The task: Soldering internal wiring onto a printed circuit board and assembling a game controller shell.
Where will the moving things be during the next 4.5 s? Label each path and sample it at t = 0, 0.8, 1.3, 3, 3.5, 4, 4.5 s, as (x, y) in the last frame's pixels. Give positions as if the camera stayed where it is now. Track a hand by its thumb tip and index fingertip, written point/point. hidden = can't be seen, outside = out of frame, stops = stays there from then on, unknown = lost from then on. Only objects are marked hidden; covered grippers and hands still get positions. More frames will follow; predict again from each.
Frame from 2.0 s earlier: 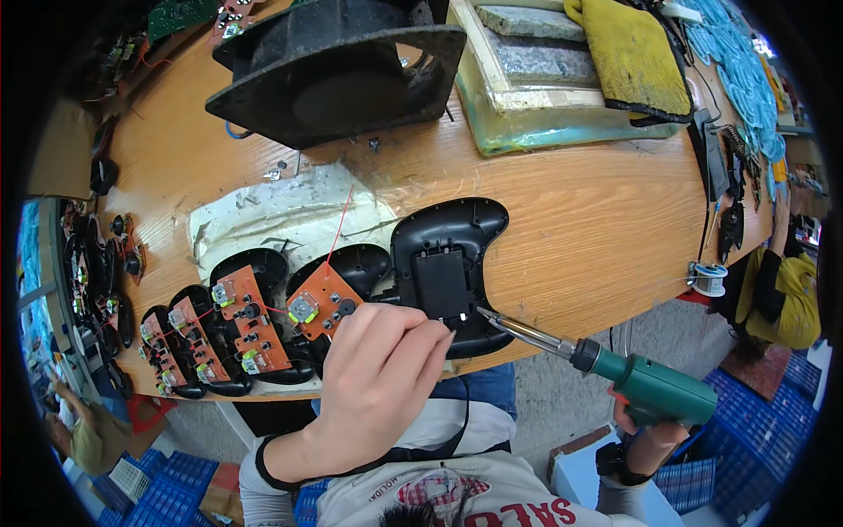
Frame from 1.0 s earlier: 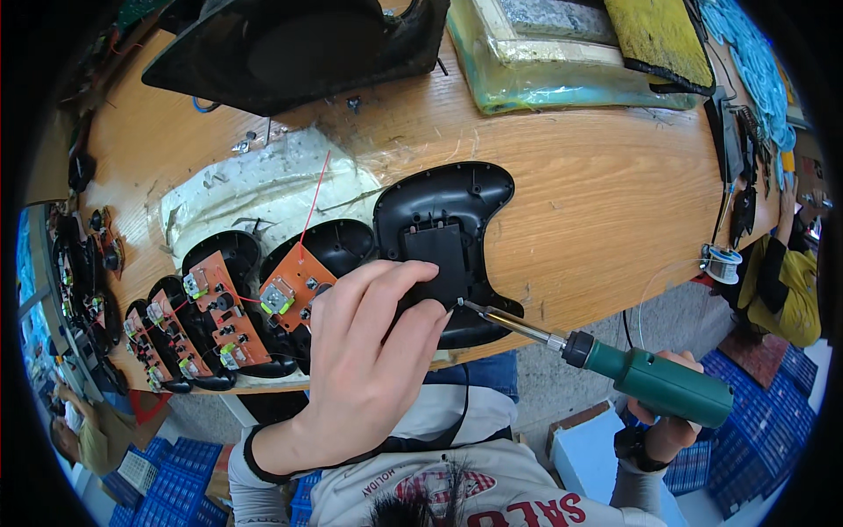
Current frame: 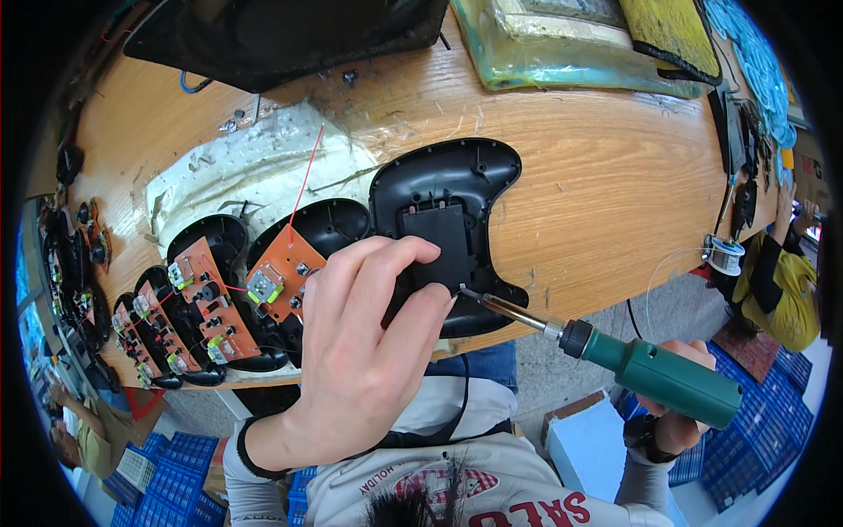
green soldering gun: (655, 372) (660, 374) (665, 378) (675, 375) (691, 297) (694, 292) (692, 290)
right hand: (687, 452)/(646, 365) (683, 467)/(661, 378) (677, 473)/(660, 374) (665, 487)/(679, 365) (741, 335)/(642, 339) stops

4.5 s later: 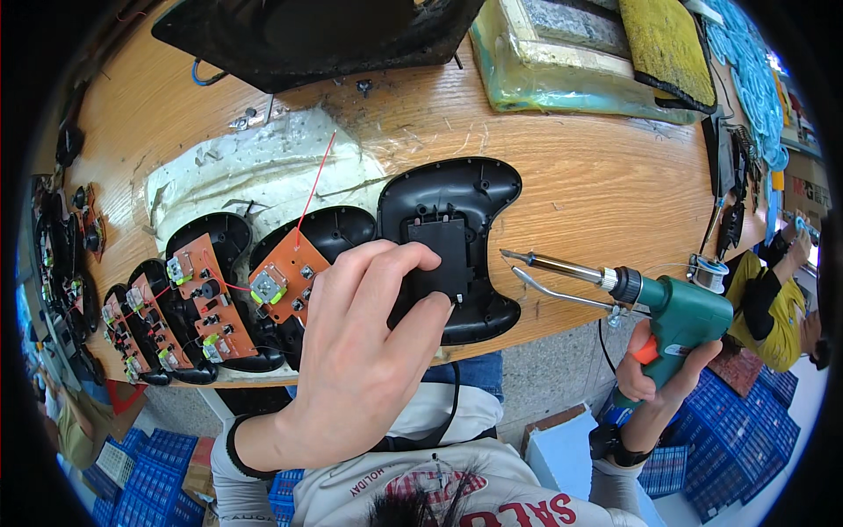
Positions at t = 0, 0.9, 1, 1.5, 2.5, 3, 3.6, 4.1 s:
green soldering gun: (677, 307) (676, 310) (680, 311) (667, 333) (663, 332) (667, 327) (657, 312) (649, 334)
thin red wire: (316, 179) (316, 179) (316, 179) (316, 179) (316, 179) (316, 179) (340, 177) (391, 243)
left hand: (423, 322)/(430, 309) (426, 325)/(432, 303) (412, 323)/(430, 296) (423, 369)/(444, 317) (434, 370)/(448, 316) (366, 325)/(373, 276) (327, 190)/(320, 157) (366, 255)/(366, 240)
right hand: (723, 349)/(628, 346) (724, 352)/(622, 351) (725, 356)/(623, 355) (712, 373)/(604, 376) (707, 369)/(595, 381) (709, 367)/(607, 372) (704, 349)/(601, 353) (695, 404)/(599, 323)

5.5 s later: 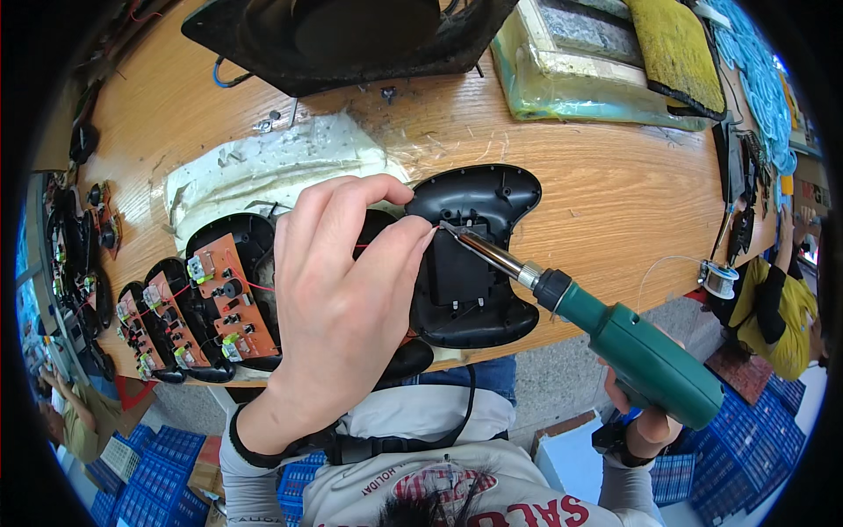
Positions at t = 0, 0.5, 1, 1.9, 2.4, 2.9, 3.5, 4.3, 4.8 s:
green soldering gun: (630, 345) (631, 351) (630, 357) (624, 355) (622, 357) (633, 359) (682, 282) (647, 269) (636, 265)
left hand: (408, 242)/(409, 226) (410, 241)/(411, 225) (410, 239)/(411, 223) (410, 237)/(411, 225) (408, 239)/(409, 223) (408, 238)/(409, 223) (411, 245)/(412, 230) (416, 245)/(414, 230) (357, 259)/(350, 213)
right hand: (655, 442)/(606, 364) (618, 447)/(618, 343) (626, 442)/(632, 363) (624, 455)/(635, 367) (627, 452)/(632, 366) (632, 468)/(609, 363) (678, 338)/(627, 278) (646, 326)/(583, 290) (636, 329)/(562, 278)

